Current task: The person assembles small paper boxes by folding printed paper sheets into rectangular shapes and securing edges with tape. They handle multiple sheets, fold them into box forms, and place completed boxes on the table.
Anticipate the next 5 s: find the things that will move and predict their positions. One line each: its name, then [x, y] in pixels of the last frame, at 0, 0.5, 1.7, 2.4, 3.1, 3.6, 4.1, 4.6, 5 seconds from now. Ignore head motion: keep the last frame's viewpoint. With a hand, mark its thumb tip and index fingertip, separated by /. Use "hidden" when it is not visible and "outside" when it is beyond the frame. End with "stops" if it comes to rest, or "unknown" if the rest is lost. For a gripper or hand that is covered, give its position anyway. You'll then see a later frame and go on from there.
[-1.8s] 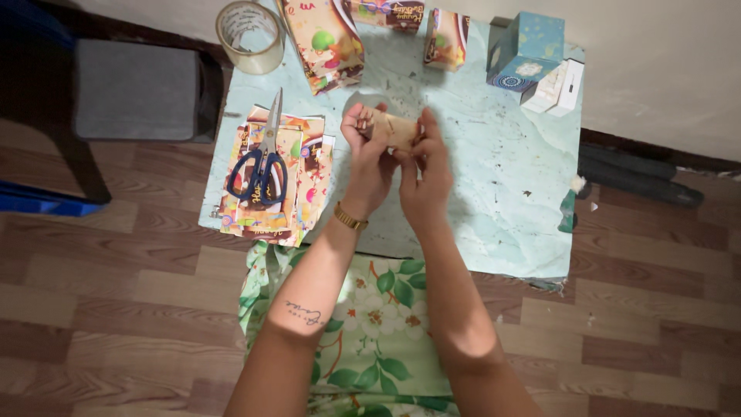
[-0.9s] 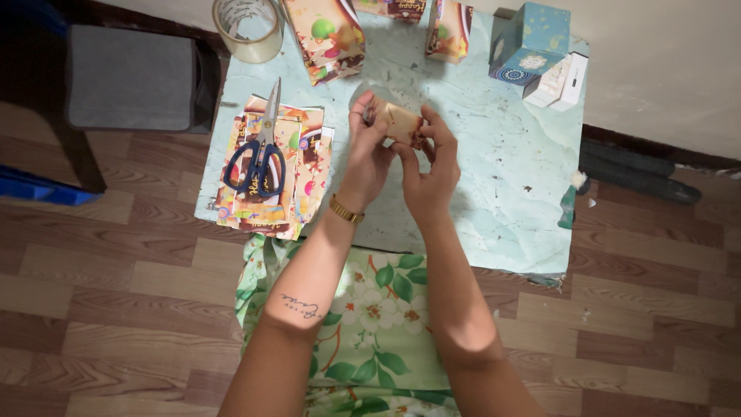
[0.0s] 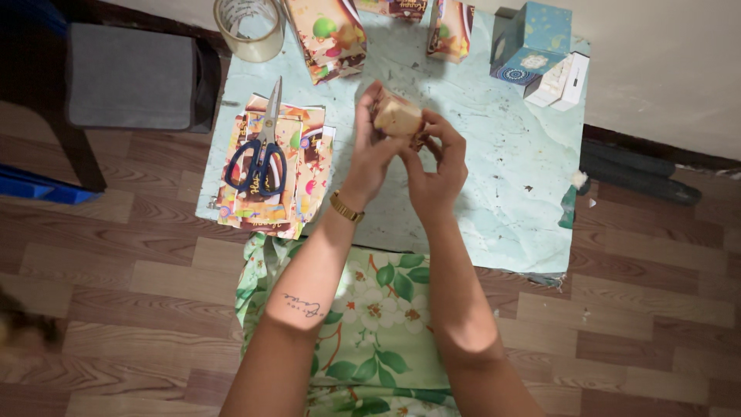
small box wrapped in printed birthday paper: [398, 118] [402, 120] [420, 120] stops
left hand: [398, 141]/[379, 81] [384, 127]/[382, 86] [403, 126]/[390, 92] [408, 138]/[385, 116] [405, 140]/[392, 112] [410, 138]/[391, 112] [406, 136]/[391, 111] [412, 135]/[395, 110] [412, 136]/[396, 110]
right hand: [402, 145]/[431, 126] [399, 144]/[433, 127] [419, 140]/[440, 113] [418, 145]/[421, 123] [419, 145]/[426, 124] [417, 145]/[425, 123] [419, 144]/[427, 121] stops

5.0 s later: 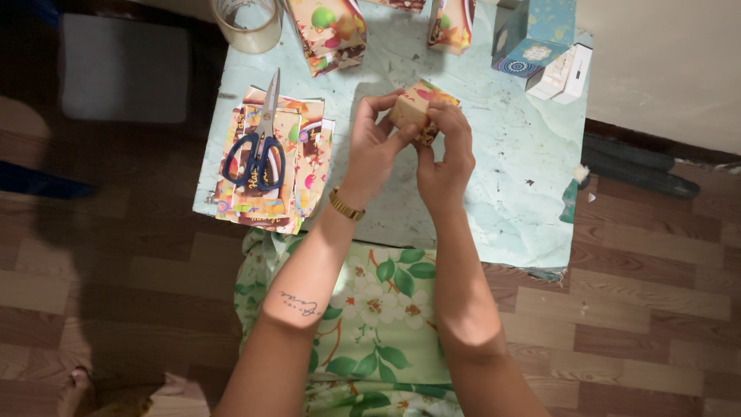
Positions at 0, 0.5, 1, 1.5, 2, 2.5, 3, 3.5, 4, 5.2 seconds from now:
small box wrapped in printed birthday paper: [421, 109] [424, 108] [424, 118] [424, 127] [418, 124] [414, 128] [416, 126] [417, 147] [420, 160] [392, 118]
left hand: [413, 129]/[397, 102] [411, 129]/[401, 101] [418, 152]/[404, 92] [402, 145]/[417, 110] [407, 142]/[410, 103] [402, 151]/[408, 106] [406, 145]/[407, 107] [409, 153]/[412, 110] [409, 148]/[421, 103] [381, 127]/[379, 91]
right hand: [419, 135]/[433, 114] [421, 136]/[436, 112] [428, 140]/[435, 121] [437, 135]/[437, 133] [530, 152]/[519, 152] [565, 172]/[567, 177] [462, 154]/[488, 118] [445, 136]/[451, 130] [452, 120]/[463, 108] [400, 143]/[398, 127]

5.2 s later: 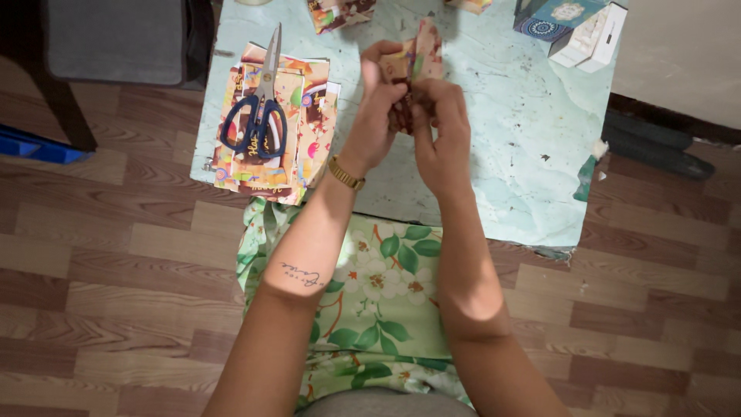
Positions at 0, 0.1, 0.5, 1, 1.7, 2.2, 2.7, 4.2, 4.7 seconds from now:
small box wrapped in printed birthday paper: [411, 76] [409, 78] [408, 81] [413, 77] [411, 77] [412, 79] [413, 76] [422, 100] [417, 105]
left hand: [398, 87]/[397, 45] [396, 87]/[395, 49] [394, 90]/[394, 54] [396, 89]/[396, 47] [402, 73]/[395, 53] [411, 80]/[401, 60] [408, 75]/[398, 54] [404, 107]/[410, 53] [410, 87]/[403, 58]
right hand: [419, 106]/[419, 87] [418, 106]/[416, 89] [416, 111]/[416, 99] [421, 106]/[427, 95] [415, 105]/[417, 86] [417, 101]/[420, 94] [420, 96]/[421, 86] [598, 143]/[630, 141] [472, 103]/[490, 65]

